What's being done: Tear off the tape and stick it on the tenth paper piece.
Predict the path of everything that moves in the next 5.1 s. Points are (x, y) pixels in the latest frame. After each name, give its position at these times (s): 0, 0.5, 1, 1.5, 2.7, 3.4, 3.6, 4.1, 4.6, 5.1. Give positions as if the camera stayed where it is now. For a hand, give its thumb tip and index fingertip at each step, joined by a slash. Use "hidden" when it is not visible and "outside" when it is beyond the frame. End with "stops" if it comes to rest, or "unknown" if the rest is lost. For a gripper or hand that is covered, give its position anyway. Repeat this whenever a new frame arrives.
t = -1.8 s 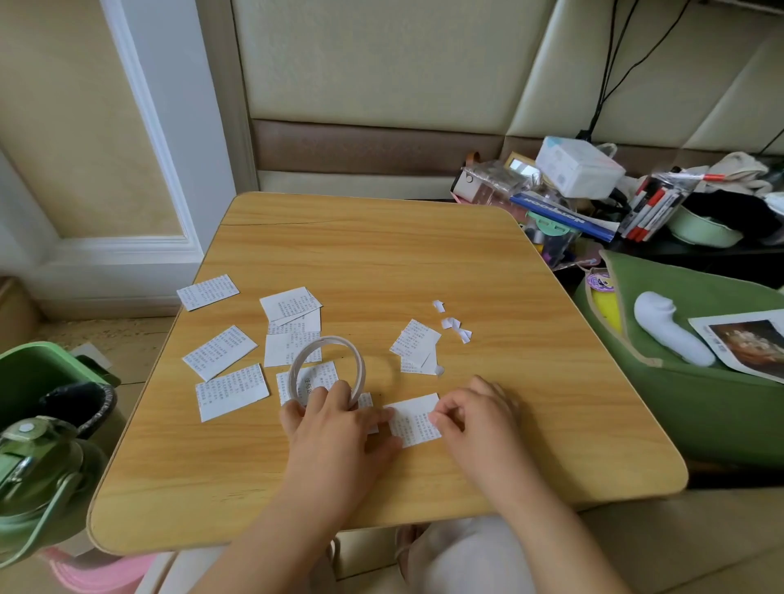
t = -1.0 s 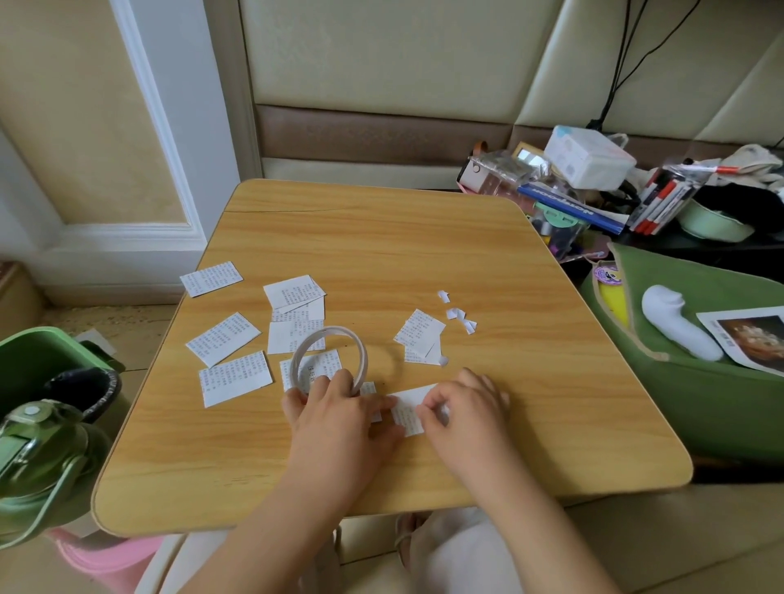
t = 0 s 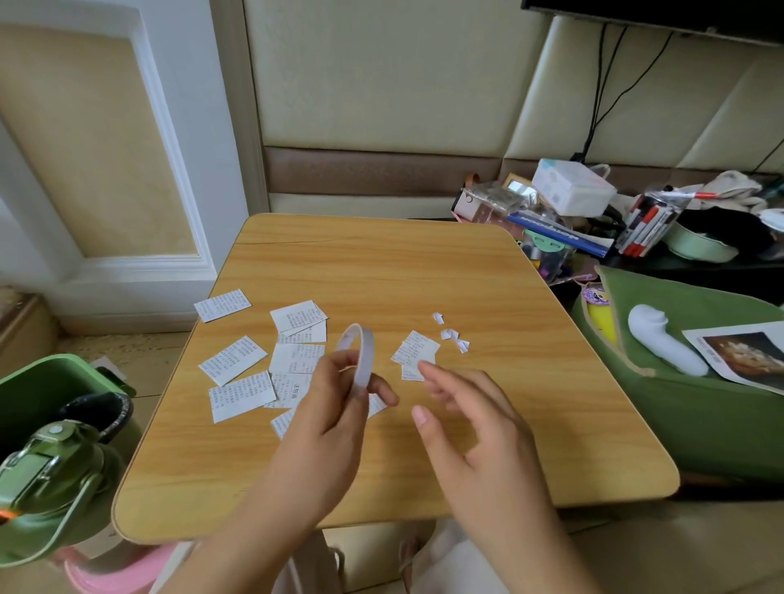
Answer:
white tape roll: (355, 359) (388, 371) (387, 377) (390, 383) (399, 403) (396, 440) (396, 451) (388, 453) (365, 409) (346, 353)
small white-backed tape piece: hidden hidden hidden hidden (465, 362) (427, 376) (424, 377) (417, 377) (408, 359) (424, 371)
left hand: (359, 378)/(374, 355) (417, 418)/(447, 368) (436, 416)/(455, 415) (429, 408)/(426, 424) (392, 377)/(382, 314) (406, 446)/(453, 389) (393, 456)/(451, 404) (383, 448)/(442, 398) (364, 464)/(436, 375) (419, 476)/(464, 365)
right hand: (420, 403)/(413, 363) (427, 393)/(422, 355) (434, 400)/(442, 404) (436, 396)/(420, 372) (512, 416)/(452, 366) (480, 444)/(426, 380) (482, 425)/(422, 371) (491, 416)/(427, 351) (496, 404)/(472, 372) (434, 381)/(432, 386)

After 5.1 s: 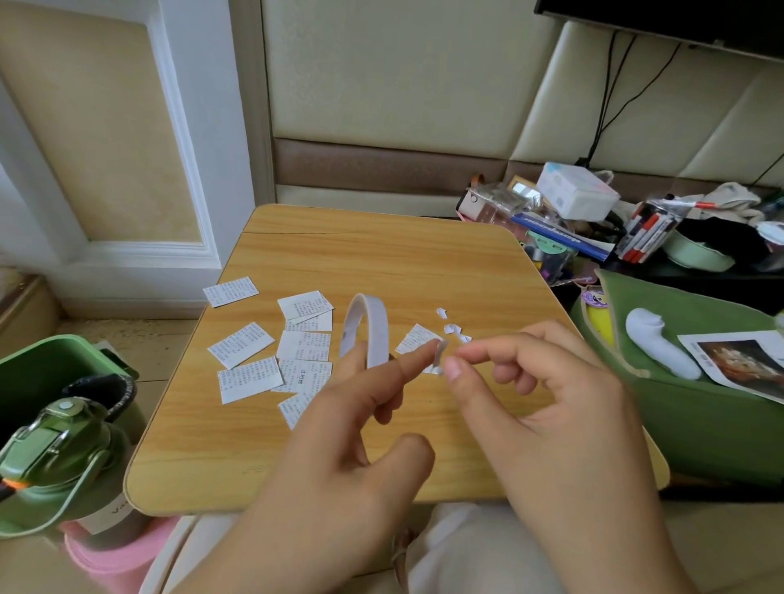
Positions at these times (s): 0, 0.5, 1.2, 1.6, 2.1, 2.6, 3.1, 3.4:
white tape roll: (366, 333) (371, 334) (377, 337) (378, 336) (386, 350) (381, 332) (387, 337) (393, 355)
small white-backed tape piece: (440, 353) (441, 352) (449, 354) (449, 353) (451, 350) (461, 354) (462, 359) (461, 363)
left hand: (433, 449)/(478, 348) (435, 461)/(478, 329) (437, 467)/(482, 338) (441, 474)/(494, 350) (446, 479)/(491, 339) (442, 472)/(501, 340) (437, 483)/(507, 362) (431, 499)/(501, 377)
right hand: (450, 361)/(446, 367) (443, 372)/(438, 366) (455, 365)/(446, 373) (452, 362)/(449, 364) (450, 367)/(447, 358) (460, 372)/(452, 377) (465, 375)/(452, 376) (468, 377)/(450, 371)

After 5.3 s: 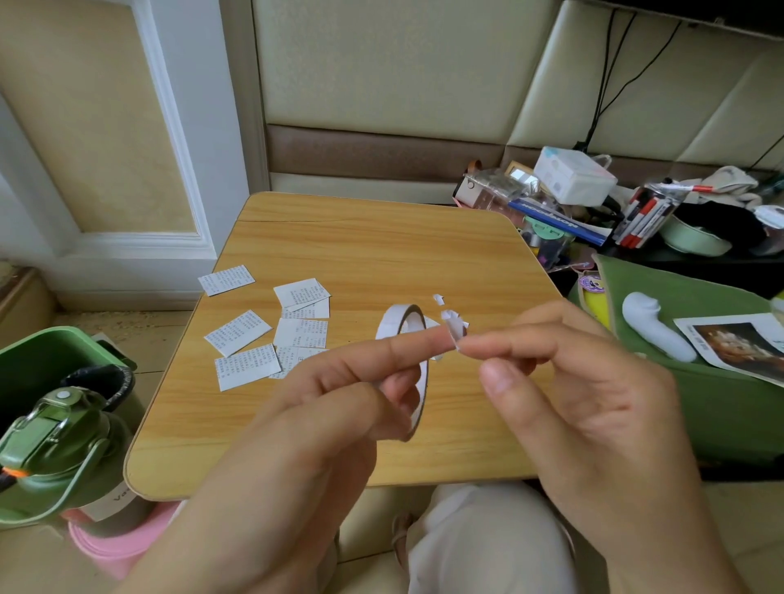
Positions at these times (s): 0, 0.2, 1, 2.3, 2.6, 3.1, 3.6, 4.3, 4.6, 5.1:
white tape roll: (402, 367) (396, 371) (391, 365) (367, 319) (381, 324) (381, 331) (365, 325) (223, 316) (177, 309) (299, 326)
small white-backed tape piece: (453, 331) (445, 325) (451, 340) (462, 341) (461, 346) (455, 348) (438, 347) (299, 335) (279, 332) (382, 346)
left hand: (394, 444)/(446, 341) (409, 442)/(453, 348) (433, 447)/(478, 347) (454, 433)/(502, 309) (442, 441)/(503, 347) (440, 432)/(489, 357) (427, 397)/(466, 321) (273, 382)/(318, 329) (260, 376)/(306, 302) (368, 403)/(415, 347)
right hand: (481, 362)/(452, 344) (448, 365)/(427, 337) (440, 353)/(446, 351) (461, 368)/(450, 370) (462, 366)/(447, 374) (460, 372)/(445, 380) (443, 368)/(429, 376) (310, 352)/(304, 337) (283, 360)/(276, 354) (372, 375)/(368, 362)

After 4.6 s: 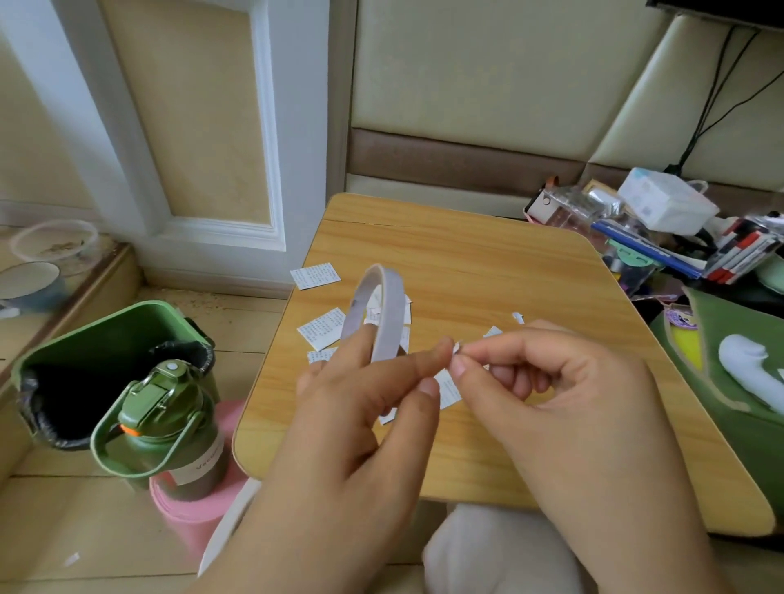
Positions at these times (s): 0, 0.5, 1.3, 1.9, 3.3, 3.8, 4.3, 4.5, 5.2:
white tape roll: (375, 316) (518, 351) (768, 338) (701, 315) (378, 247) (500, 276) (572, 356) (573, 348) (559, 347)
small white-backed tape piece: (456, 348) (579, 379) outside (744, 337) (446, 272) (554, 306) (618, 314) (613, 313) (590, 307)
left hand: (456, 392)/(495, 324) (586, 438)/(628, 386) outside (756, 377)/(777, 336) (449, 297)/(474, 248) (571, 336)/(596, 299) (593, 333)/(634, 324) (610, 337)/(627, 309) (594, 336)/(613, 309)
right hand: (445, 374)/(439, 367) (552, 404)/(550, 391) (749, 386)/(742, 385) (730, 356)/(708, 363) (434, 298)/(430, 283) (539, 327)/(541, 335) (629, 332)/(618, 319) (609, 330)/(602, 323) (578, 323)/(580, 313)

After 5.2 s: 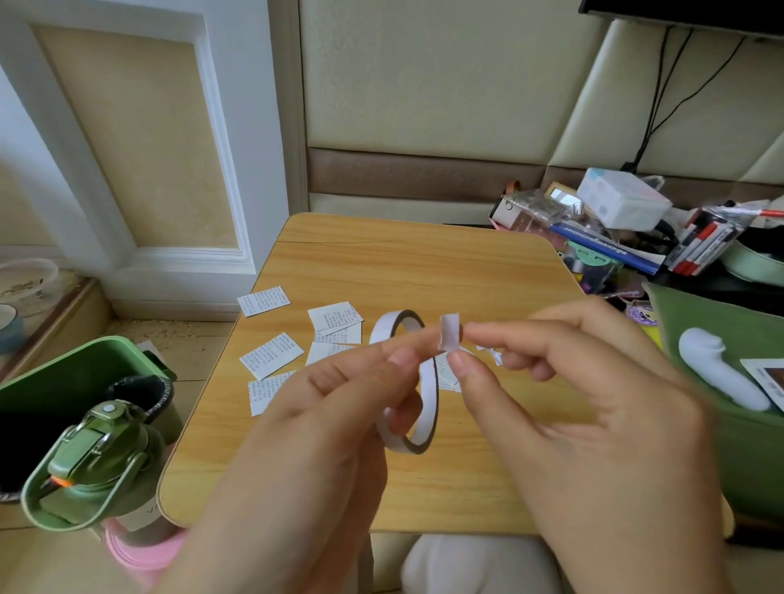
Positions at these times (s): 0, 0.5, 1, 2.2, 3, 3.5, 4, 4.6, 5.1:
white tape roll: (404, 381) (394, 385) (385, 382) (383, 328) (397, 355) (400, 356) (394, 361) (392, 366) (393, 368)
small white-backed tape piece: (450, 332) (451, 349) (440, 348) (445, 338) (488, 341) (492, 340) (485, 350) (491, 343) (484, 359)
left hand: (427, 369)/(470, 333) (423, 359)/(476, 348) (421, 358)/(471, 345) (429, 353)/(473, 329) (412, 333)/(429, 345) (426, 332)/(444, 337) (416, 338)/(438, 339) (408, 339)/(436, 342) (409, 342)/(438, 345)
right hand: (451, 348)/(451, 336) (453, 359)/(455, 359) (453, 362)/(439, 355) (454, 347)/(454, 360) (494, 337)/(489, 342) (504, 339)/(497, 346) (492, 353)/(492, 355) (492, 348)/(498, 335) (500, 338)/(492, 337)

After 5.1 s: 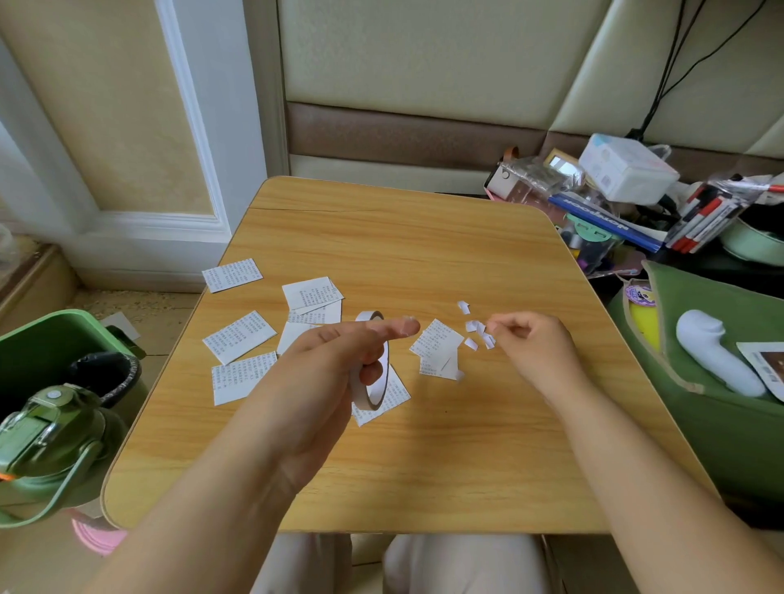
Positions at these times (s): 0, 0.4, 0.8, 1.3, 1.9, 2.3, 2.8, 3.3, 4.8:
white tape roll: (370, 360) (369, 362) (368, 365) (367, 367) (373, 322) (376, 319) (373, 323) (355, 311) (343, 381)
handwritten paper slip: (436, 343) (438, 344) (449, 342) (446, 345) (446, 345) (446, 345) (446, 345) (446, 345) (437, 436)
left hand: (390, 330)/(423, 334) (386, 333)/(420, 334) (396, 335)/(424, 337) (396, 339)/(424, 341) (395, 347)/(435, 351) (396, 357)/(438, 349) (394, 364)/(440, 364) (374, 344)/(407, 305) (391, 461)/(417, 436)
right hand: (492, 320)/(484, 319) (461, 374)/(447, 342) (482, 361)/(467, 325) (468, 351)/(465, 317) (427, 340)/(414, 340) (427, 345)/(427, 350) (436, 374)/(428, 379) (475, 344)/(443, 360) (429, 435)/(451, 330)

